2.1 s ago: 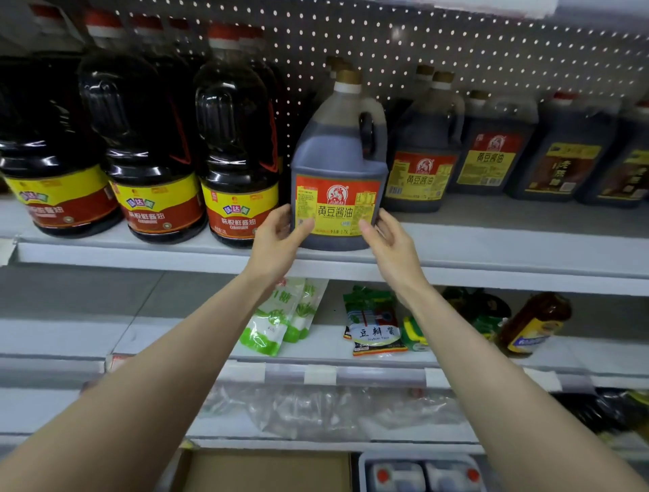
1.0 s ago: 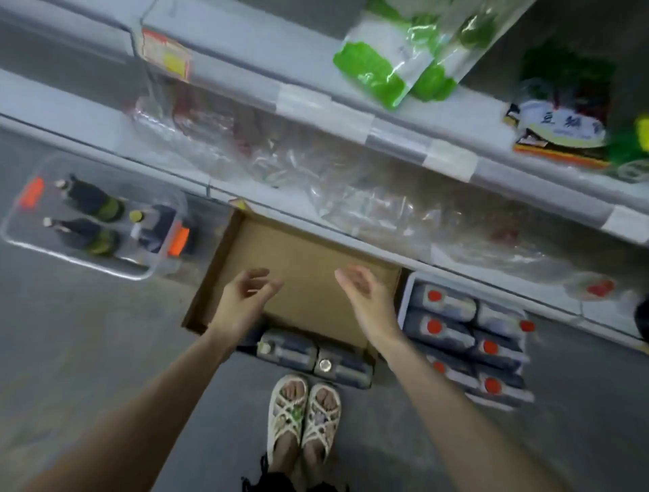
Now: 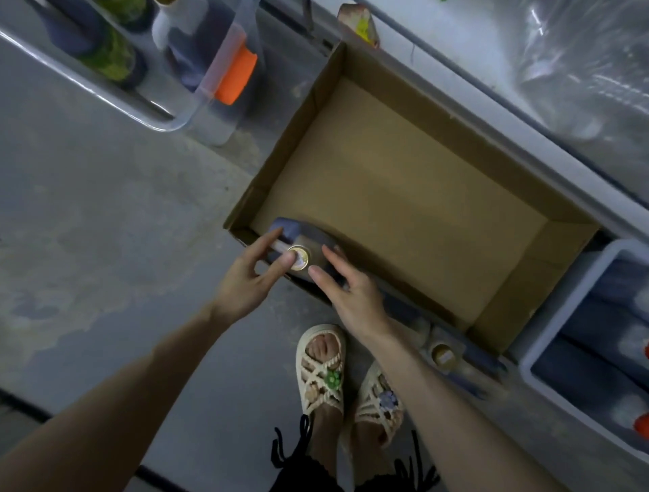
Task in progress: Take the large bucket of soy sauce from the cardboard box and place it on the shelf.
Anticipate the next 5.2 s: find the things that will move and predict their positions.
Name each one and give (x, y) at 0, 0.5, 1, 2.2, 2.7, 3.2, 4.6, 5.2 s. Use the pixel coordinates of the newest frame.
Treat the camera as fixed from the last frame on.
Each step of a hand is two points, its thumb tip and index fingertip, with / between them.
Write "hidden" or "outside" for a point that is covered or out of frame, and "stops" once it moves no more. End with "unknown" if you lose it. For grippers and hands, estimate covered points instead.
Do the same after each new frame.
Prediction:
large soy sauce jug with gold cap: (304, 252) (300, 225) (330, 211) hidden hidden hidden hidden hidden
left hand: (292, 253)/(282, 225) (317, 196)/(302, 194) (321, 162)/(314, 173) unknown
right hand: (309, 267)/(319, 245) (327, 228)/(333, 206) (342, 188)/(352, 178) unknown

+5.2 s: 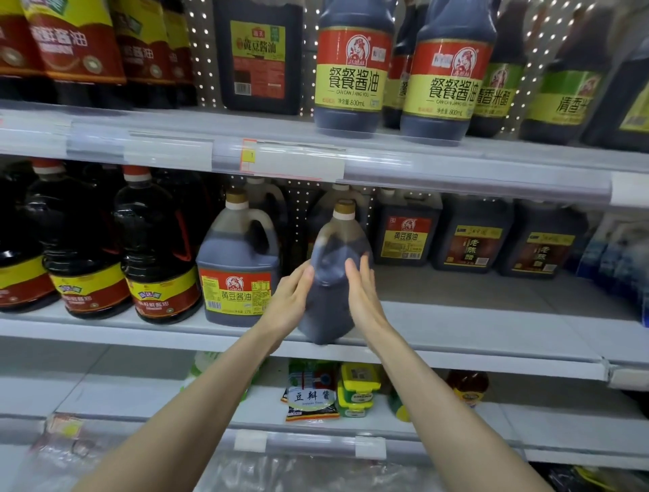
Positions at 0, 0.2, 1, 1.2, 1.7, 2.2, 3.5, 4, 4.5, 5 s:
large soy sauce jug with gold cap: (331, 279) (333, 280) (336, 278) (334, 279) (336, 278) (336, 274) (334, 270) (335, 266) stops
left hand: (311, 264)/(316, 254) (315, 269)/(322, 259) (320, 275)/(330, 266) (313, 267)/(321, 266) (325, 247)/(317, 243) (334, 259)/(300, 250) (321, 288)/(310, 274) (321, 294)/(312, 277) stops
right hand: (348, 256)/(365, 248) (349, 249)/(362, 245) (339, 252)/(361, 245) (343, 254)/(363, 242) (350, 254)/(358, 245) (362, 244)/(354, 257) (357, 285)/(358, 275) (358, 287)/(353, 278) stops

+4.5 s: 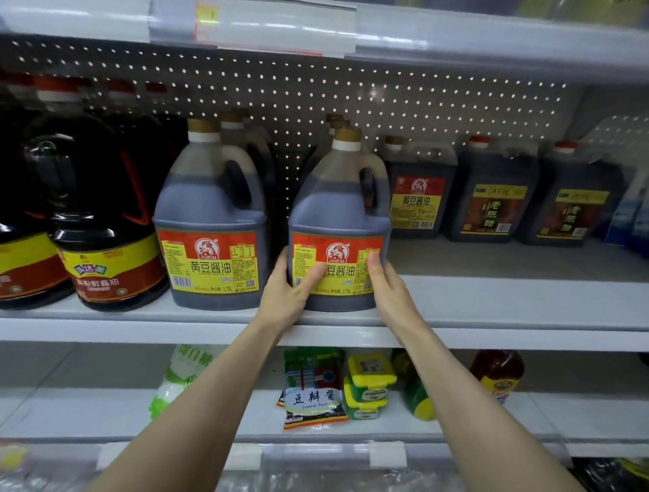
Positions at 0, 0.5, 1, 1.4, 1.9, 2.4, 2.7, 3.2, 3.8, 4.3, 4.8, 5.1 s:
large soy sauce jug with gold cap: (339, 228) (339, 228) (340, 225) (338, 223) (336, 220) (354, 240) stops
left hand: (324, 264)/(309, 245) (327, 265)/(307, 245) (324, 263)/(307, 242) (327, 264)/(311, 241) (323, 263)/(307, 245) (315, 268)/(289, 250) (315, 296)/(295, 280) (325, 398)/(312, 382) outside outside outside outside
right hand: (369, 251)/(362, 245) (371, 250)/(361, 246) (371, 250)/(362, 247) (372, 249)/(362, 245) (369, 250)/(360, 246) (373, 266)/(381, 251) (373, 292)/(383, 277) (386, 395)/(384, 387) outside outside outside outside

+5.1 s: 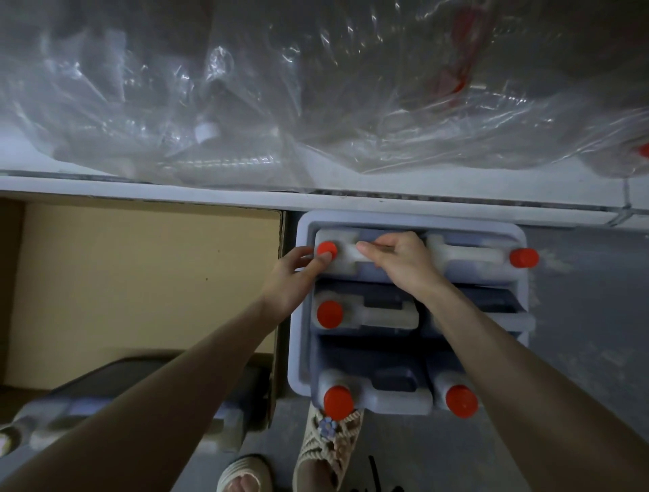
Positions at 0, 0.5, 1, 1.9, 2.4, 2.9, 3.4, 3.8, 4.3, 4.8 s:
square soy sauce jug with red cap: (360, 256) (420, 268) hidden hidden hidden hidden hidden hidden hidden hidden
left hand: (327, 252)/(324, 248) (360, 283)/(346, 210) unknown
right hand: (355, 241)/(364, 252) (410, 211)/(432, 251) unknown

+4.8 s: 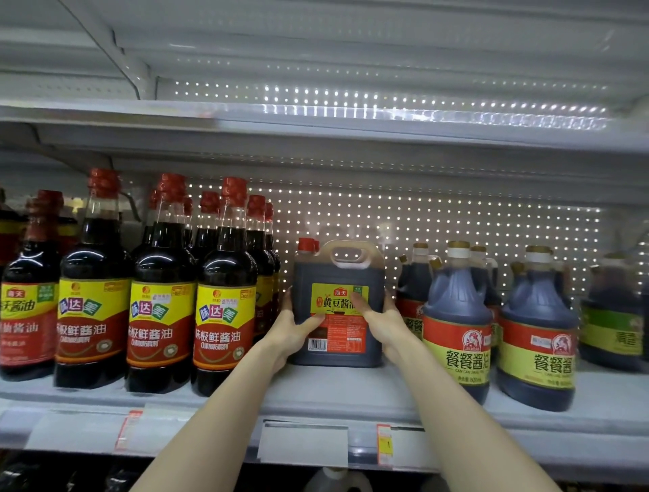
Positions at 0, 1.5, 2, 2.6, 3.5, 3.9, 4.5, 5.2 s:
left hand: (324, 312)/(295, 286) (322, 313)/(296, 289) (338, 324)/(323, 297) outside outside outside outside outside
right hand: (350, 290)/(372, 285) (355, 291)/(380, 284) (406, 317)/(406, 302) outside outside outside outside outside

